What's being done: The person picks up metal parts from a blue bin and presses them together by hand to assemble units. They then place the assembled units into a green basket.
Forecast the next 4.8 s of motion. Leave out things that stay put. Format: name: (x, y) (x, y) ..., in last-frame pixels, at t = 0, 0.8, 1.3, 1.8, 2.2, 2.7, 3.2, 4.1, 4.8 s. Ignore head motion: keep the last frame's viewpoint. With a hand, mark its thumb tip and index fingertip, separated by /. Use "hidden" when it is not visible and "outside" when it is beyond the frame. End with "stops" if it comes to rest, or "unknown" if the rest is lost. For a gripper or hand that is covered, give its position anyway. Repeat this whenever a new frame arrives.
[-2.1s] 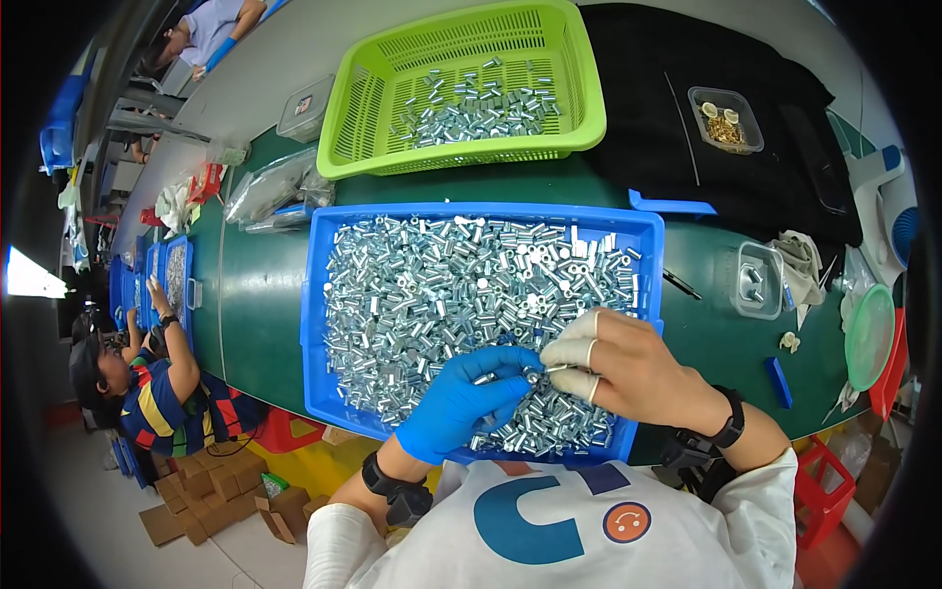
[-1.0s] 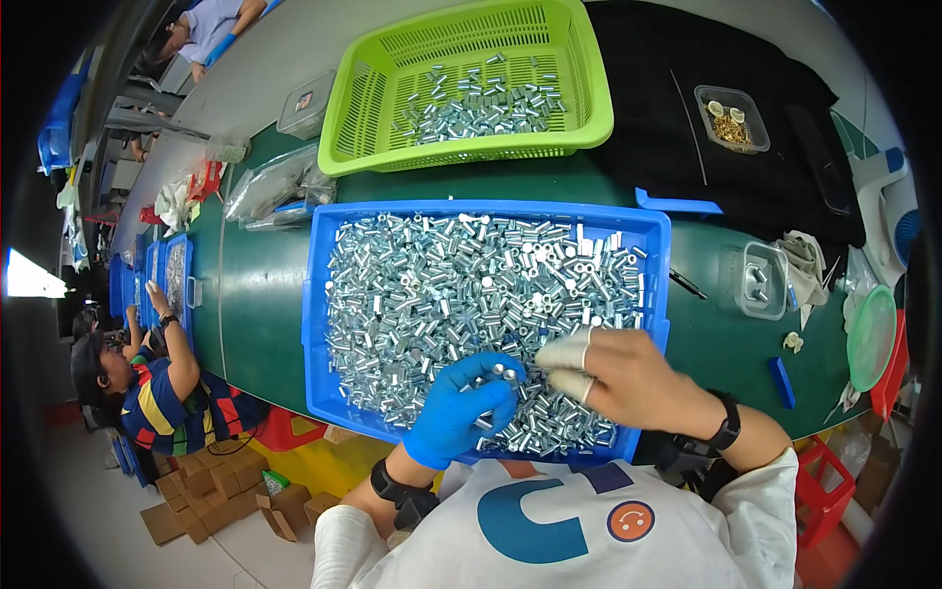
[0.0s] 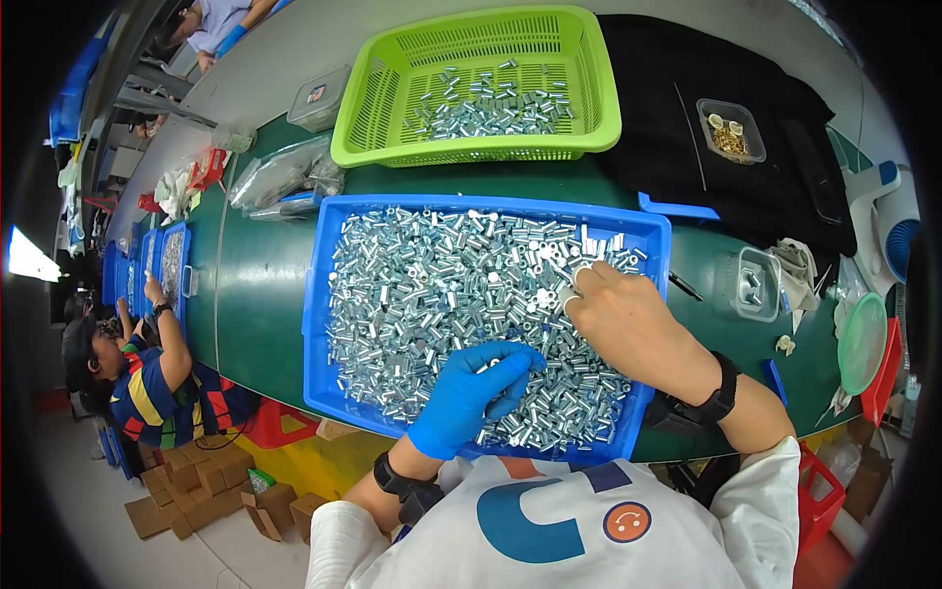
handful of silver metal parts: (490, 365) (498, 369) (497, 387) (490, 382) (463, 270) hidden hidden hidden hidden
small silver metal sleeve: hidden (546, 353) (550, 380) (537, 396) hidden hidden hidden hidden hidden
left hand: (523, 354)/(540, 362) (531, 363)/(535, 351) (537, 398)/(531, 382) (520, 396)/(529, 378) (471, 221)/(484, 224) (499, 114)/(486, 111) (540, 335)/(541, 321) (519, 337)/(525, 324) (519, 347)/(527, 327)
right hand: (592, 317)/(587, 312) (555, 362)/(550, 347) (550, 392)/(540, 373) (540, 405)/(536, 384) (591, 323)/(583, 295) (566, 346)/(568, 328) (579, 343)/(569, 326) (550, 349)/(544, 335) (549, 369)/(534, 350)

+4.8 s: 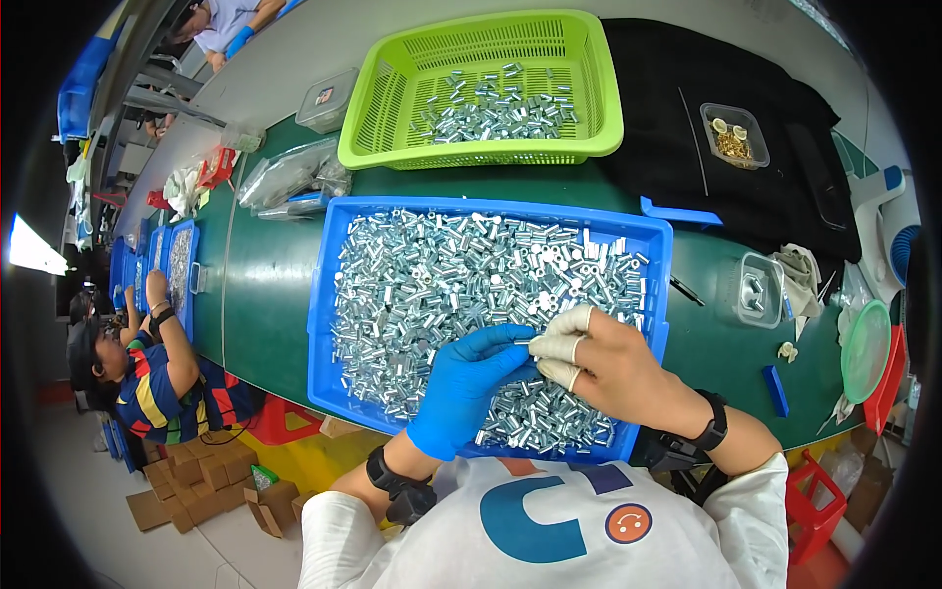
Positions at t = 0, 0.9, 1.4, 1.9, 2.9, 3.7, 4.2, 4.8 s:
small silver metal sleeve: (523, 342) (514, 364) (514, 390) (504, 389) hidden hidden hidden hidden
small silver metal sleeve: hidden (533, 371) (530, 391) (515, 394) hidden hidden hidden hidden
left hand: (519, 349)/(528, 330) (516, 374)/(521, 347) (507, 398)/(514, 376) (505, 396)/(518, 387) (522, 371)/(521, 354) (514, 391)/(521, 370) (520, 374)/(517, 357) (515, 373)/(515, 361)
right hand: (548, 372)/(533, 353) (540, 377)/(536, 361) (530, 402)/(528, 383) (526, 412)/(526, 393) (578, 346)/(576, 336) (543, 414)/(519, 379) (547, 375)/(543, 359) (554, 349)/(547, 333)

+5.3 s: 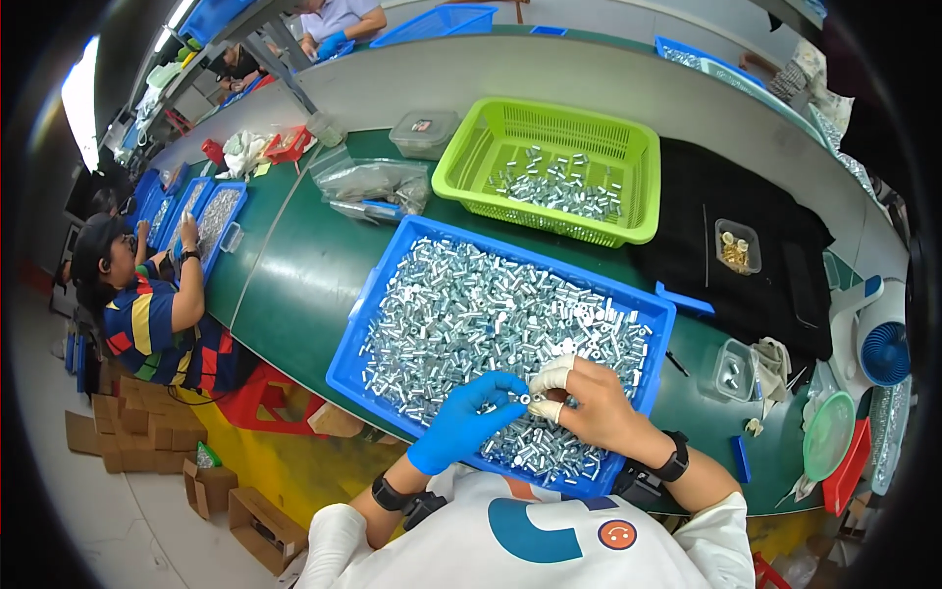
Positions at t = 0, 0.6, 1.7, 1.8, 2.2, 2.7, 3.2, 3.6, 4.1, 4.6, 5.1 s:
handful of silver metal parts: (490, 406) (476, 420) hidden hidden hidden (461, 406) (464, 420) (454, 428) (461, 423) (468, 417) (471, 420)
small silver metal sleeve: (525, 399) (511, 412) hidden hidden hidden hidden hidden hidden hidden hidden hidden
left hand: (519, 409)/(521, 389) (504, 430)/(507, 407) (490, 355)/(497, 347) (488, 355)/(499, 346) (482, 348)/(488, 339) (487, 411)/(488, 400) (490, 431)/(489, 414) (476, 414)/(473, 416) (466, 394)/(470, 401) (496, 425)/(498, 410) (490, 417)/(490, 382)
right hand: (537, 406)/(537, 386) (518, 428)/(521, 406) (516, 357)/(521, 343) (515, 358)/(519, 346) (514, 366)/(518, 354) (504, 417)/(502, 400) (503, 427)/(498, 410) (517, 391)/(518, 374) (502, 388)/(510, 379) (513, 422)/(498, 407) (497, 414)/(484, 390)

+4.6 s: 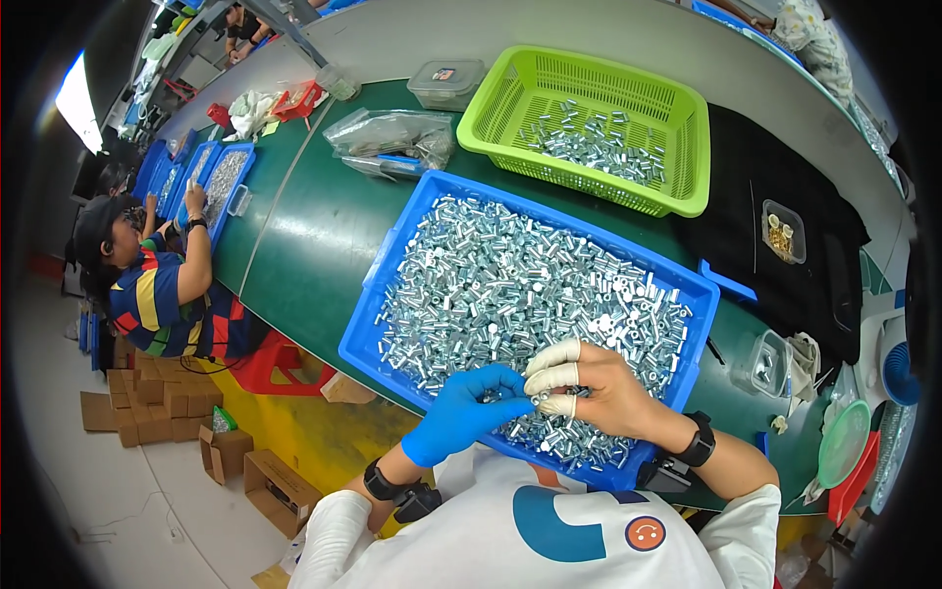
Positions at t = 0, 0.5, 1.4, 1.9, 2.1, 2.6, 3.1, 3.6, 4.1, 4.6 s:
handful of silver metal parts: (493, 396) (496, 399) hidden hidden hidden (506, 415) (514, 417) (504, 405) (494, 393) (483, 381)
left hand: (523, 407)/(526, 390) (517, 397)/(519, 358) (533, 396)/(528, 380) (538, 377)/(534, 360) (531, 377)/(537, 356) (530, 375)/(545, 365) (532, 394)/(544, 374) (514, 337)/(521, 327) (482, 344)/(498, 344) (514, 380)/(521, 381)
right hand: (543, 406)/(528, 390) (527, 399)/(514, 371) (559, 394)/(544, 380) (586, 380)/(573, 368) (582, 380)/(570, 365) (549, 396)/(555, 371) (541, 420)/(543, 399) (554, 351)/(552, 337) (537, 345)/(535, 333) (526, 394)/(521, 365)

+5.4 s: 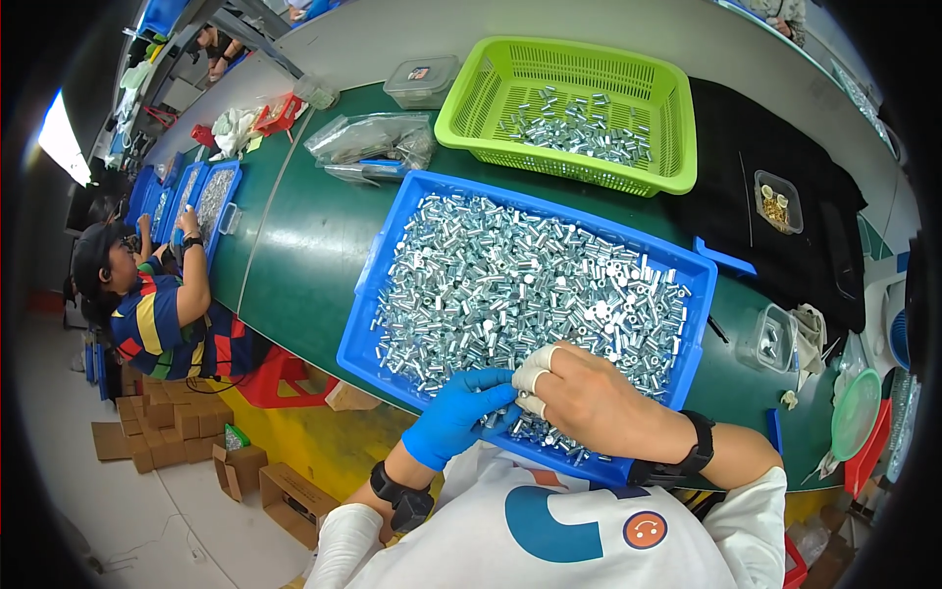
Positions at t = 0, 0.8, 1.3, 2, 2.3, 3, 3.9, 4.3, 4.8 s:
handful of silver metal parts: (493, 418) hidden hidden hidden hidden (497, 401) (509, 387) stops
small silver metal sleeve: hidden hidden (547, 380) (568, 376) hidden hidden hidden hidden hidden
left hand: (510, 386)/(522, 381) (487, 369)/(507, 374) (520, 381)/(528, 366) (544, 378)/(552, 372) (540, 386)/(549, 383) (516, 386)/(528, 377) (538, 396)/(541, 380) (540, 392)/(541, 380) (525, 379)/(538, 369)
right hand: (535, 405)/(522, 385) (551, 387)/(559, 370) (562, 387)/(556, 375) (564, 393)/(552, 352) (559, 402)/(547, 362) (588, 395)/(580, 382) (563, 402)/(564, 387) (556, 401)/(558, 385) (554, 386)/(547, 361)

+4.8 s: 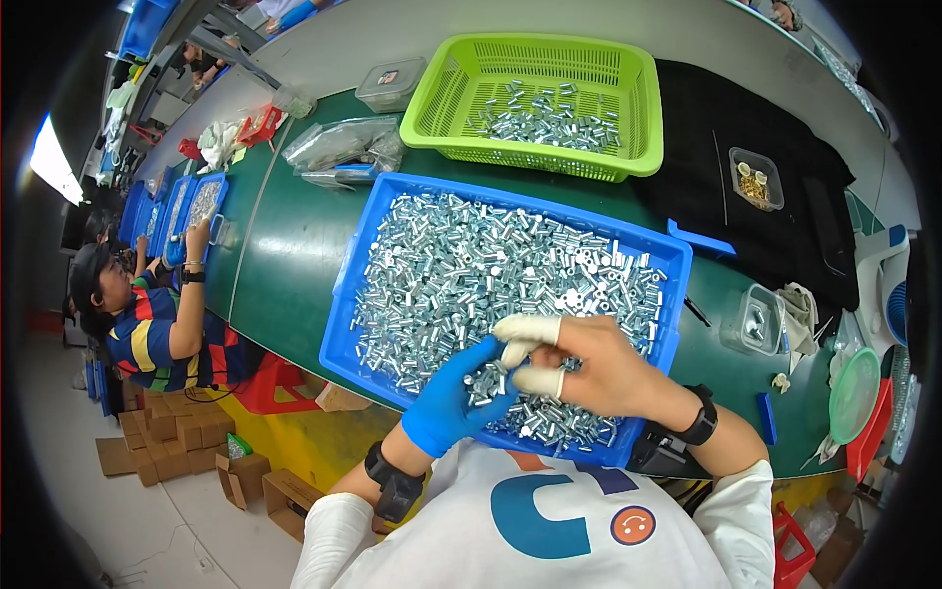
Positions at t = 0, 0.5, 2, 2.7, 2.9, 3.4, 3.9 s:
handful of silver metal parts: (484, 383) (464, 379) (492, 409) (457, 377) (461, 380) (470, 383) (469, 384)
left hand: (495, 370)/(509, 360) (464, 343)/(482, 361) (515, 375)/(527, 388) (461, 358)/(476, 354) (478, 366)/(487, 361) (493, 383)/(495, 362) (490, 383)/(494, 362)
right hand: (521, 376)/(513, 351) (557, 383)/(557, 372) (543, 399)/(527, 376) (550, 371)/(537, 356) (552, 373)/(545, 363) (553, 374)/(546, 367) (548, 390)/(536, 385)

